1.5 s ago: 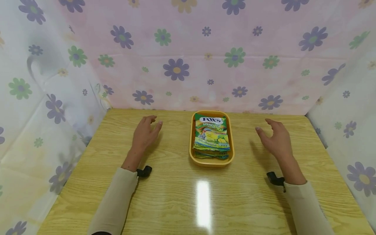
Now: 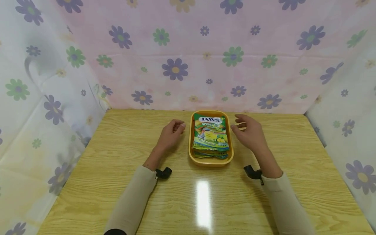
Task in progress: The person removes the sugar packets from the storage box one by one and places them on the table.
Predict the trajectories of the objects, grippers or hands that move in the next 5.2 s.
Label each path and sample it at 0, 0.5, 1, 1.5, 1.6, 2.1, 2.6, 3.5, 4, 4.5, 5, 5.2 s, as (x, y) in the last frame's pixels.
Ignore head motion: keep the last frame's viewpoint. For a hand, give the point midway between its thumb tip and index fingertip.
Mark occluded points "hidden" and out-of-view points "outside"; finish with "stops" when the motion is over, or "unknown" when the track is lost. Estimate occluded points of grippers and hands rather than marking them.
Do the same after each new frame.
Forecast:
green Fox's candy packet: (210, 132) (210, 132) (211, 132) (209, 132) (208, 131) (208, 131) (208, 131) (217, 126) (233, 120) (241, 120) (248, 121) (250, 121)
left hand: (181, 124) (187, 127) stops
right hand: (230, 120) (222, 122) (215, 124) (213, 125) (214, 125) (214, 127) (211, 128) (220, 120) (237, 113) (247, 113) (255, 114) (257, 115)

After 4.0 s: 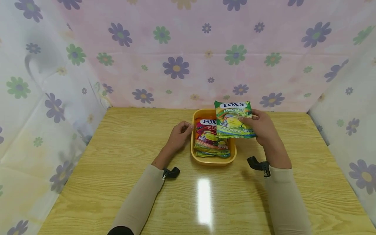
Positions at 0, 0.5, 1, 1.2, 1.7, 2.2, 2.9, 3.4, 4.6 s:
green Fox's candy packet: (234, 119) (243, 119) (250, 120) (252, 120) (250, 124) (248, 126) stops
right hand: (239, 112) (249, 112) (257, 113) (259, 114) (255, 119) (253, 121) (255, 120) (251, 115) (223, 122)

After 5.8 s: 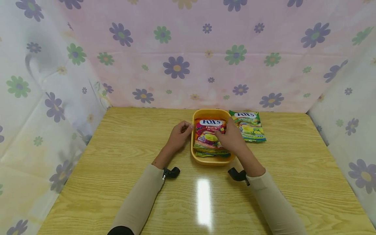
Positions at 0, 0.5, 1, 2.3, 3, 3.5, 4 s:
red Fox's candy packet: (211, 134) (211, 134) (211, 132) (213, 128) (230, 122) (242, 119) (256, 114)
right hand: (216, 124) (215, 126) (212, 126) (215, 125) (234, 118) (250, 114) (264, 112)

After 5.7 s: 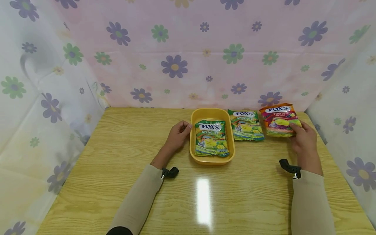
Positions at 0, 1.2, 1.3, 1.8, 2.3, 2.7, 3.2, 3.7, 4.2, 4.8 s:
right hand: (288, 118) (289, 119) (287, 118) (266, 113) (247, 115) (235, 119) (219, 126) (212, 126) (211, 130) (212, 127)

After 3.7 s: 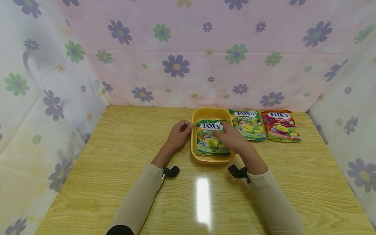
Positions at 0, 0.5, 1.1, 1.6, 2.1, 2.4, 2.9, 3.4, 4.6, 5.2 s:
green Fox's candy packet: (212, 137) (211, 137) (212, 137) (209, 135) (210, 134) (214, 132) (218, 130) (232, 135) (257, 153) (251, 163)
right hand: (213, 126) (212, 130) (213, 127) (214, 127) (215, 126) (218, 125) (223, 124) (237, 127) (259, 144) (251, 154)

